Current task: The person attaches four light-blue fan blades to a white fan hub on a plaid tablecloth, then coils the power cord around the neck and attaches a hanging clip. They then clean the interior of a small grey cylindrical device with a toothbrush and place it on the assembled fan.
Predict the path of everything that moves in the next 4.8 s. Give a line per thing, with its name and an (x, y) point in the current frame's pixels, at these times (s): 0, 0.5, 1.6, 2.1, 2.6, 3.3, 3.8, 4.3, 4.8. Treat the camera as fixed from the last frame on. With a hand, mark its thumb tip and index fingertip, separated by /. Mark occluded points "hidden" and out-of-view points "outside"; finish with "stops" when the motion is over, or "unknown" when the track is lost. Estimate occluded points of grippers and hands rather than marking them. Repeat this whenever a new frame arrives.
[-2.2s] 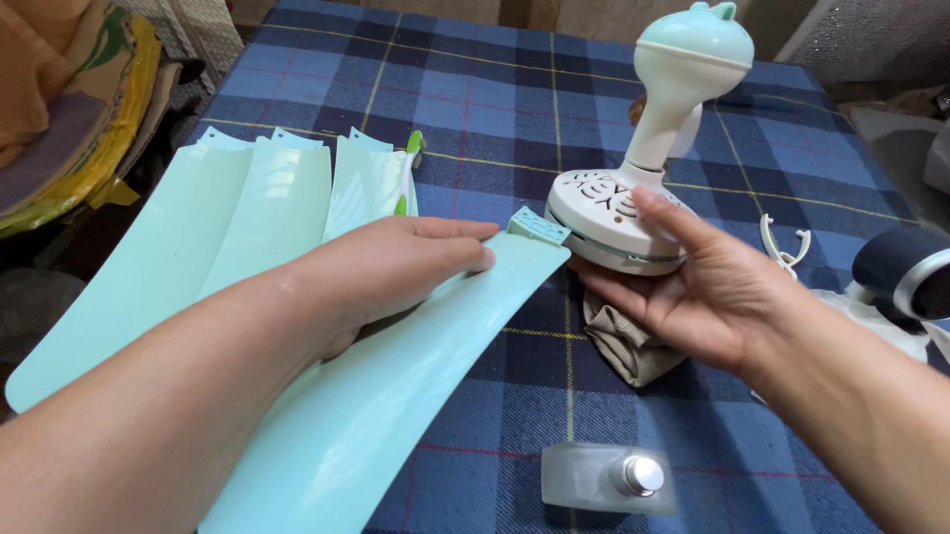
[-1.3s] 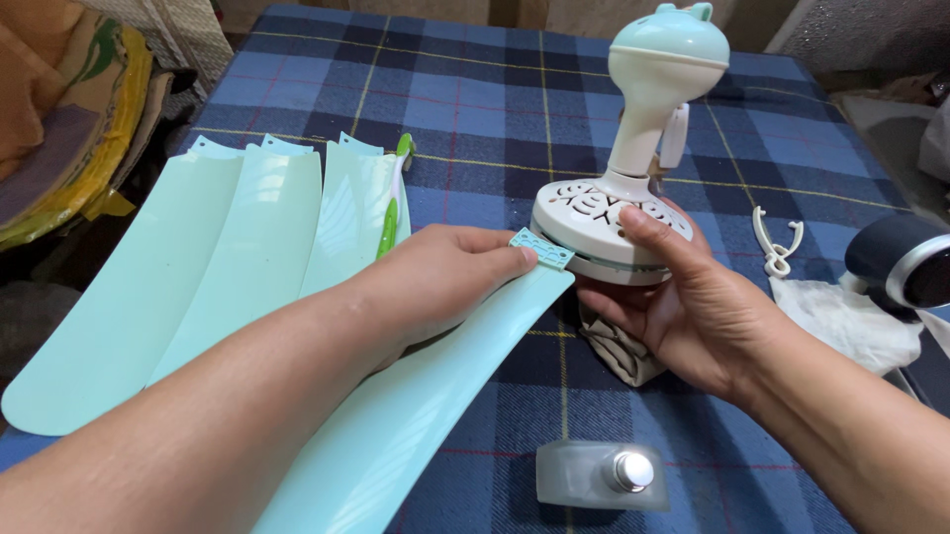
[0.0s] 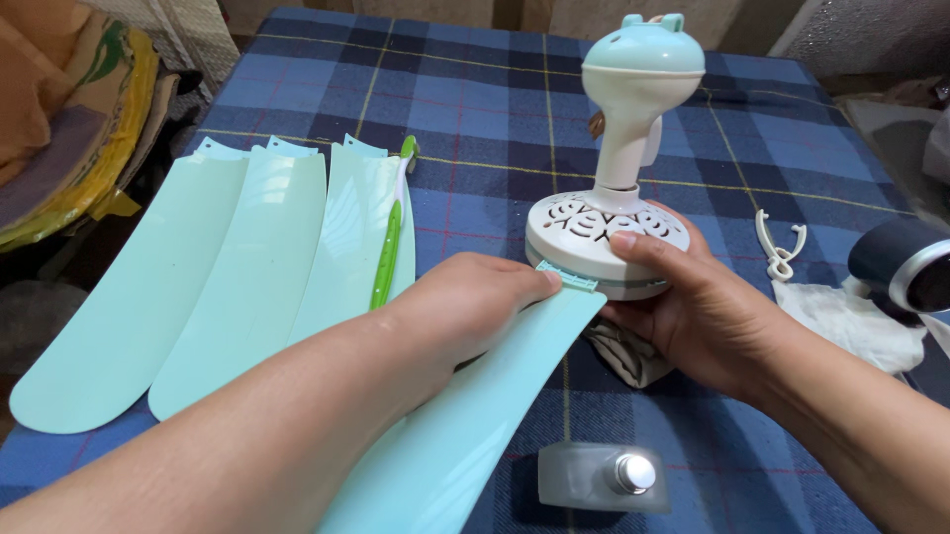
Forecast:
white fan hub with light-blue cap: (616, 190) (629, 184) (629, 170) (631, 160) (634, 161) (580, 165) (587, 171) (589, 176) (587, 179)
light-blue fan blade: (453, 423) (431, 421) (459, 421) (447, 412) (446, 412) (475, 425) (494, 433) (511, 439) (511, 438)
frosted glass spray bottle: (603, 478) (603, 478) (603, 478) (603, 478) (603, 478) (603, 478) (603, 478) (603, 478) (661, 494)
left hand: (555, 279)/(562, 305) (564, 274)/(557, 294) (577, 263)/(573, 300) (576, 253)/(571, 293) (576, 249)/(568, 288) (531, 261)/(513, 245) (535, 273)/(511, 252) (538, 284)/(513, 254) (537, 287)/(514, 255)
right hand: (622, 238)/(610, 207) (630, 241)/(622, 209) (635, 231)/(633, 190) (641, 222)/(621, 190) (643, 219)/(629, 183) (635, 283)/(631, 251) (673, 289)/(642, 269) (686, 529)/(610, 391) outside/(615, 455)

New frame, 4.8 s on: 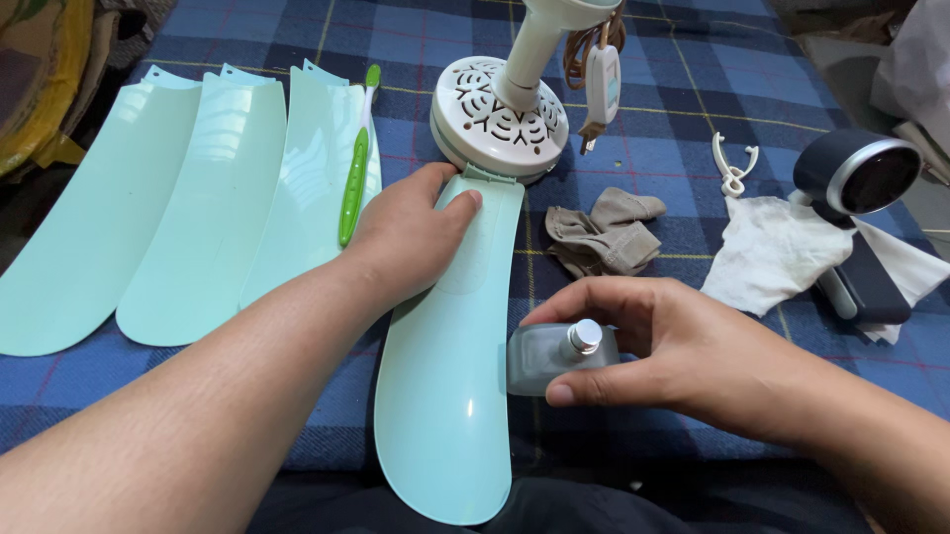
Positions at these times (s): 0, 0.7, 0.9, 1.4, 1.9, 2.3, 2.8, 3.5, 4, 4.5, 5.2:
white fan hub with light-blue cap: (518, 86) (518, 87) (517, 86) (516, 82) (517, 89) (519, 86) (522, 79) (531, 85) (531, 82) stops
light-blue fan blade: (450, 341) (449, 339) (448, 338) (444, 341) (442, 341) (447, 337) (534, 333) (538, 341) (541, 335) (552, 331) (665, 342)
frosted glass spray bottle: (561, 357) (703, 184) (689, 180) (696, 168) stops
crumpled grey-brown cloth: (604, 233) (604, 233) (604, 233) (604, 233) (597, 242) (630, 239) (778, 237) (799, 235) (773, 204) stops
left hand: (471, 197)/(452, 169) (472, 200)/(455, 174) (470, 201)/(454, 175) (470, 198)/(453, 172) (471, 199)/(451, 168) (472, 199)/(458, 184) (529, 182)/(488, 171) (537, 191)/(500, 196) (510, 187)/(507, 201) (503, 181)/(508, 189) (463, 189)/(483, 187)
right hand: (559, 398)/(534, 339) (700, 179)/(713, 187) (685, 174)/(697, 181) (701, 187)/(791, 145) (620, 221)/(605, 231) (658, 243)/(642, 253) (846, 221)/(797, 218) (800, 250)/(795, 227) (709, 263)/(700, 237) (663, 211)/(658, 185) (510, 167)/(584, 120)

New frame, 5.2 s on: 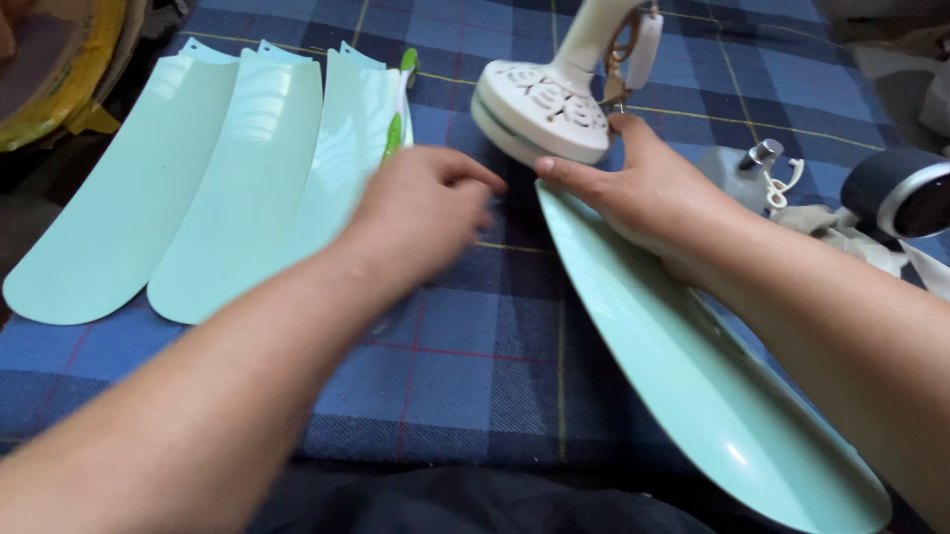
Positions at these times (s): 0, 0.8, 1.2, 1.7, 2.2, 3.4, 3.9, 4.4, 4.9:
white fan hub with light-blue cap: (568, 74) (566, 74) (565, 77) (564, 75) (564, 76) (557, 92) (566, 92) (555, 96) (555, 99)
light-blue fan blade: (680, 356) (684, 349) (688, 341) (690, 340) (702, 326) (684, 340) (686, 341) (699, 332) (702, 328)
light-blue fan blade: (341, 163) (370, 195) (340, 217) (315, 258) (328, 318) (322, 321) (327, 324) (329, 329) (354, 335)
left hand: (483, 183)/(504, 183) (401, 162)/(357, 111) (396, 162)/(350, 110) (353, 139)/(363, 133) (423, 177)/(408, 197) (460, 182)/(427, 216) (463, 179)/(437, 217) (469, 175)/(451, 219) (472, 186)/(476, 189)
right hand: (533, 164)/(613, 121) (540, 181)/(620, 124) (546, 178)/(618, 124) (544, 177)/(617, 124) (548, 177)/(617, 123) (535, 207)/(597, 138) (524, 186)/(588, 119) (532, 195)/(580, 130) (542, 171)/(573, 122)

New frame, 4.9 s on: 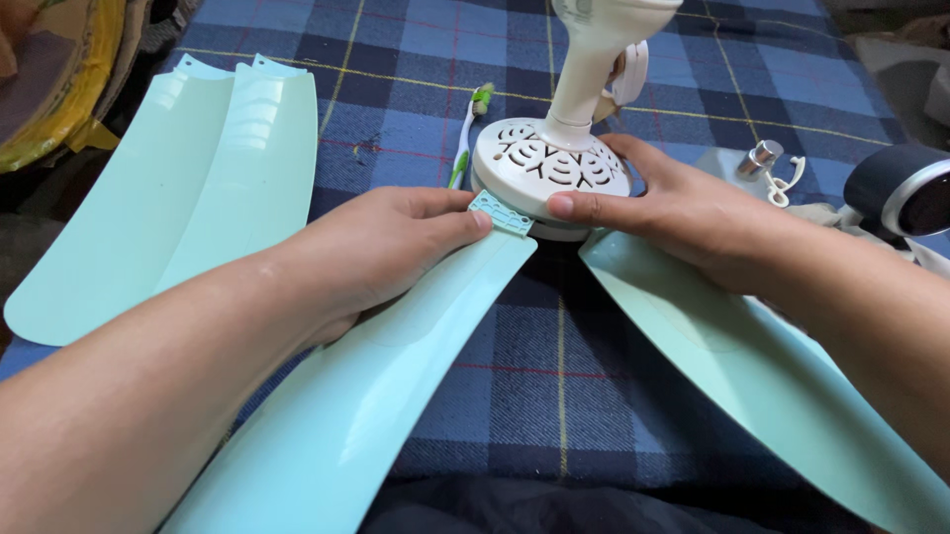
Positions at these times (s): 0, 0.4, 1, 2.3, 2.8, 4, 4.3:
white fan hub with light-blue cap: (567, 129) (567, 134) (568, 136) (569, 118) (569, 116) (539, 104) (521, 96)
light-blue fan blade: (727, 363) (721, 377) (725, 370) (736, 370) (752, 364) (693, 333) (697, 320)
light-blue fan blade: (368, 378) (337, 384) (358, 383) (400, 370) (437, 372) (431, 370) (425, 370)
left hand: (485, 223)/(489, 221) (490, 226)/(492, 230) (497, 231)/(495, 235) (512, 204)/(520, 245) (519, 214)/(529, 253) (491, 196)/(502, 226) (478, 180)/(491, 207)
right hand: (557, 206)/(586, 147) (560, 218)/(590, 159) (558, 214)/(588, 163) (571, 195)/(586, 144) (577, 204)/(596, 132) (540, 223)/(595, 142) (547, 224)/(595, 147)

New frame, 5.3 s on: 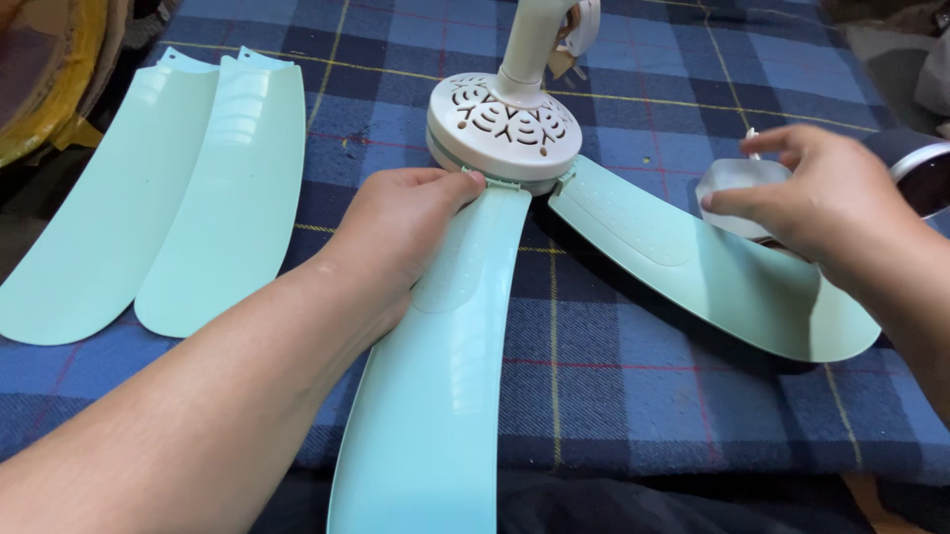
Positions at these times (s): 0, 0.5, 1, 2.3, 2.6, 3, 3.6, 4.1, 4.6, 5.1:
white fan hub with light-blue cap: (518, 85) (503, 68) (502, 59) (482, 61) (487, 63) (490, 62) (498, 62) (512, 65) (518, 73) (527, 79)
light-blue fan blade: (705, 271) (703, 244) (752, 192) (670, 130) (670, 130) (673, 129) (674, 123) (695, 123) (689, 133) (693, 123)
light-blue fan blade: (438, 356) (428, 345) (532, 346) (642, 338) (644, 336) (650, 333) (663, 334) (689, 334) (691, 326) (706, 331)
light-blue fan blade: (235, 193) (235, 193) (235, 193) (211, 200) (220, 181) (231, 195) (217, 302) (304, 330) (289, 337) (282, 328)
frosted glass spray bottle: (742, 193) hidden hidden (764, 178) stops
left hand: (482, 177)/(492, 202) (472, 157)/(483, 190) (484, 166)/(515, 177) (357, 152)/(314, 121) (316, 172)/(280, 126) (305, 170)/(275, 131) (304, 150)/(298, 126) (427, 156)/(407, 226) (426, 169)/(413, 232) (422, 177)/(411, 240)
right hand: (705, 207)/(758, 147) (666, 155)/(693, 114) (555, 186)/(564, 185) (541, 185)/(528, 184) (541, 186)/(557, 172) (547, 187)/(547, 176) (540, 131)/(538, 177) (534, 89)/(531, 162) (530, 116)/(564, 197) (534, 134)/(581, 200)

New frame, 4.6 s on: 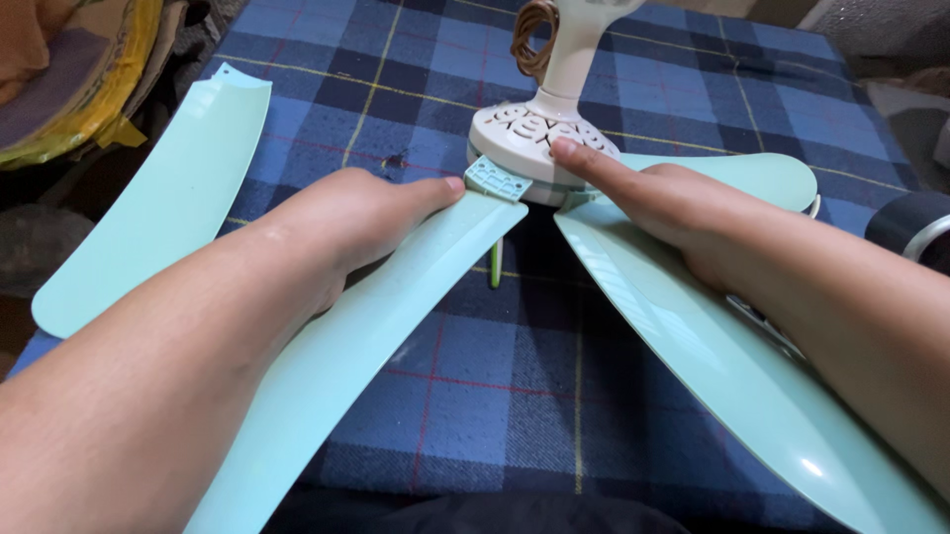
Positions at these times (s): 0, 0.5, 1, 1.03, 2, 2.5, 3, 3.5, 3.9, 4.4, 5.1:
white fan hub with light-blue cap: (555, 104) (564, 110) (563, 119) (562, 118) (569, 122) (566, 113) (571, 112) (561, 105) (564, 94) (560, 89) (567, 68)
light-blue fan blade: (720, 174) (725, 165) (704, 154) (704, 153) (717, 149) (718, 153) (718, 158) (718, 137) (716, 134) (714, 154) (726, 115)
light-blue fan blade: (712, 363) (728, 369) (754, 357) (754, 356) (719, 366) (710, 366) (717, 373) (707, 363) (719, 360) (695, 366) (728, 344)
light-blue fan blade: (341, 349) (333, 346) (342, 350) (341, 349) (373, 359) (370, 358) (369, 367) (356, 363) (362, 361) (297, 339) (316, 338)
left hand: (464, 190)/(443, 250) (459, 197)/(441, 257) (459, 203)/(436, 252) (460, 205)/(437, 253) (477, 212)/(460, 247) (489, 207)/(481, 231) (496, 201)/(495, 214) (498, 201)/(494, 212) (499, 185)/(498, 198) (489, 169)/(487, 194) (492, 162)/(490, 186)
right hand: (566, 146)/(589, 225) (569, 164)/(605, 230) (579, 177)/(600, 223) (579, 178)/(595, 222) (565, 150)/(610, 227) (567, 145)/(598, 225) (573, 138)/(591, 221) (559, 139)/(594, 211) (561, 125)/(600, 203) (586, 157)/(607, 260) (569, 96)/(599, 183)

